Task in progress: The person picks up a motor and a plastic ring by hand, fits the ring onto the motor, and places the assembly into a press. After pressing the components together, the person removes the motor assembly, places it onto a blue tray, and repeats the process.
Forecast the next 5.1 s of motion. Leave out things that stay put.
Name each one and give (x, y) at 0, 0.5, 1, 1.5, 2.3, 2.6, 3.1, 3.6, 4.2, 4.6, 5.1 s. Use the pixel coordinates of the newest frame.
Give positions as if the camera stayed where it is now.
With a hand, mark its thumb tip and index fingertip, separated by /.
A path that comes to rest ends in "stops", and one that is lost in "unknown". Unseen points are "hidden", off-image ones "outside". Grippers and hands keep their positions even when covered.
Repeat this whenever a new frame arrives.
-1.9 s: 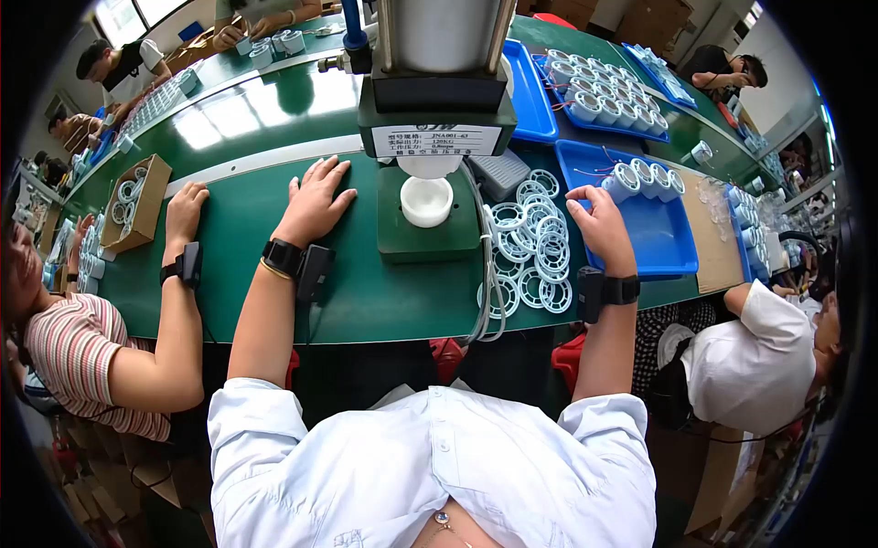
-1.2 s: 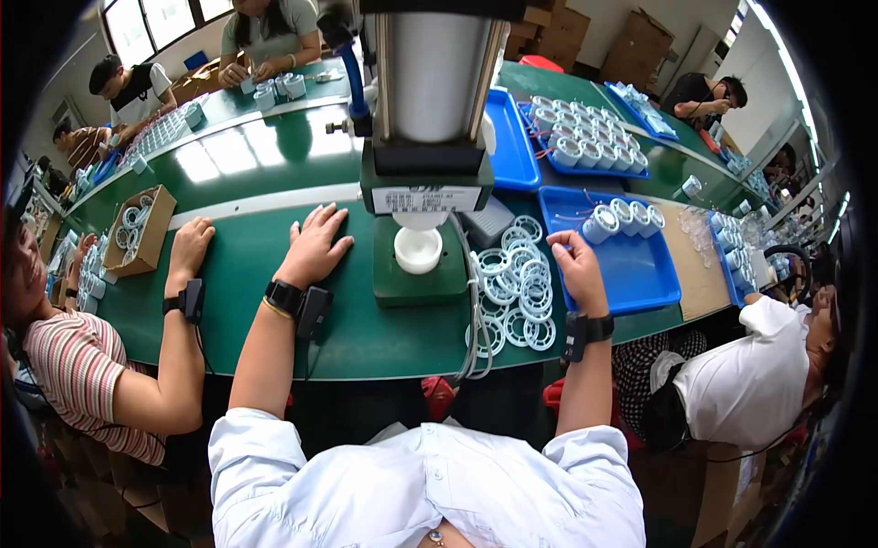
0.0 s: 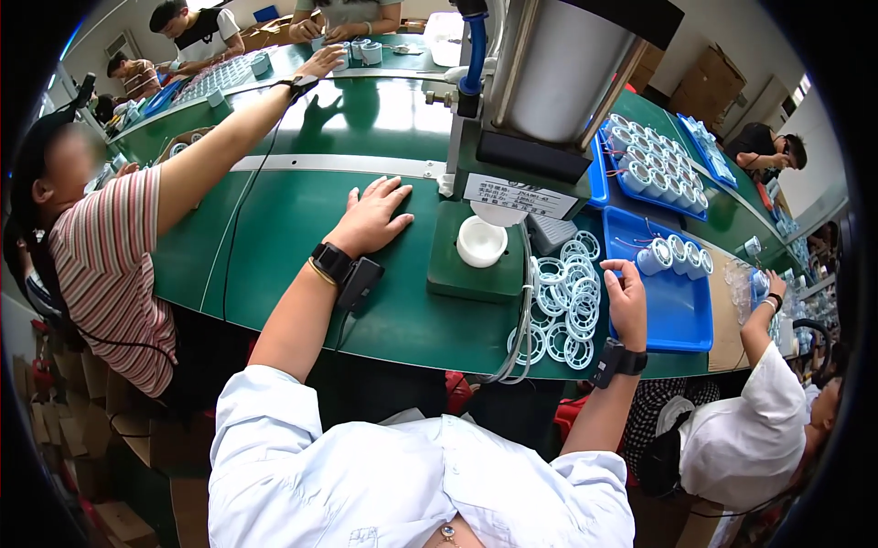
light blue motor housing with wires: hidden hidden hidden (734, 338) (720, 339) (616, 356) (530, 351) (473, 331) (466, 327) (468, 324) (463, 337)
small metal disc with wire: hidden hidden hidden hidden (719, 339) (610, 358) (531, 352) (487, 333) hidden hidden hidden
right hand: (608, 273)/(604, 269) (610, 273)/(605, 267) (596, 271)/(594, 264) (662, 323)/(666, 313) (689, 348)/(715, 318) (589, 367)/(623, 328) (517, 376)/(529, 324) (480, 367)/(487, 314) (467, 322)/(474, 295) (476, 313)/(476, 293) (461, 344)/(470, 316)

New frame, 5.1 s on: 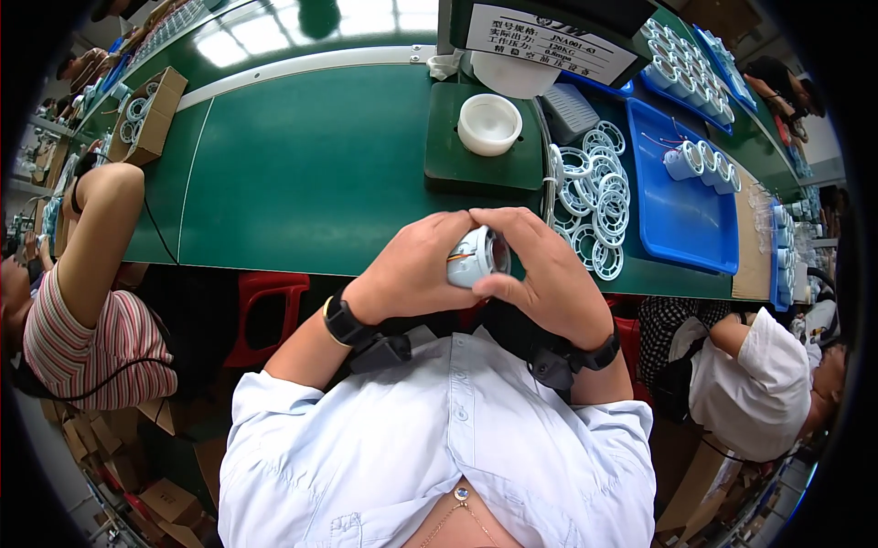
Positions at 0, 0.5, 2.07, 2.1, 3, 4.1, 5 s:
light blue motor housing with wires: (476, 258) (450, 387) (462, 223) (462, 223) (461, 227) (450, 224) (450, 224)
small metal disc with wire: hidden hidden (464, 222) (464, 222) (464, 221) (389, 170) hidden
left hand: (484, 292)/(481, 235) (444, 423)/(459, 388) (431, 263)/(419, 225) (429, 263)/(419, 228) (407, 245)/(411, 233) (366, 134)/(367, 145) outside
right hand: (476, 270)/(483, 229) (462, 412)/(466, 363) (477, 266)/(475, 189) (471, 266)/(468, 188) (465, 256)/(461, 193) (473, 255)/(480, 181) (569, 250)/(573, 239)

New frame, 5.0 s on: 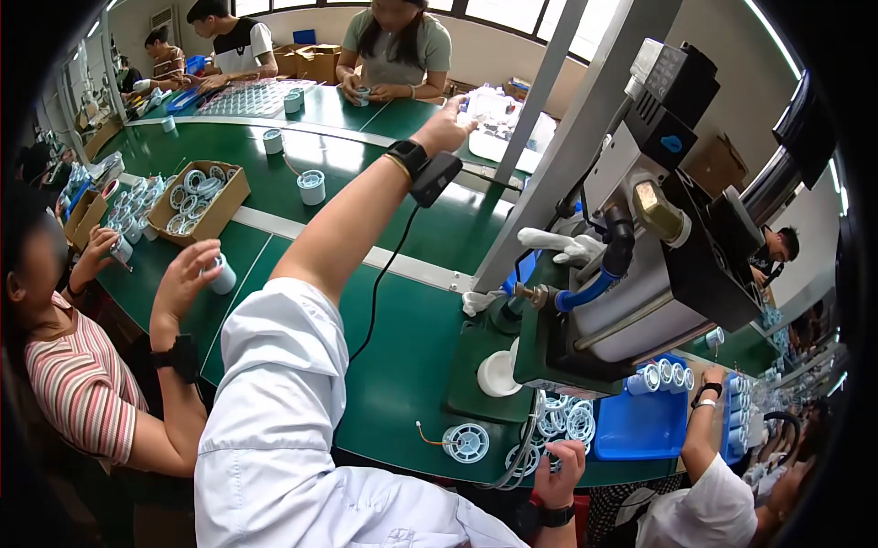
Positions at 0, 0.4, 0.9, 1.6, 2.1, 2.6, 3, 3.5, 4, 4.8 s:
light blue motor housing with wires: (465, 443) (465, 443) (448, 415) (264, 226) (270, 232) stops
light blue motor with ring: (219, 274) (219, 274) (219, 274) (219, 274) (309, 351) (439, 428) (472, 374) (504, 354) (498, 358) hidden
light blue motor with ring: hidden hidden hidden hidden hidden hidden (232, 291) (232, 291) (232, 291) (408, 373)
left hand: (482, 126)/(470, 107) (460, 395)/(463, 366) (440, 421)/(447, 378) (274, 231)/(257, 201) (322, 373)/(331, 327) (441, 457)/(446, 411) (482, 413)/(487, 364) (507, 388)/(513, 342) (286, 262)/(272, 233) (389, 371)/(377, 331)
right hand: (545, 458)/(549, 451) (575, 429)/(579, 424) (595, 444)/(596, 442) (607, 445)/(607, 443) (605, 441)/(606, 435) (599, 418)/(599, 414) (597, 415)/(596, 412) (584, 407)/(583, 397) (551, 378)/(556, 354) (524, 366)/(545, 327)

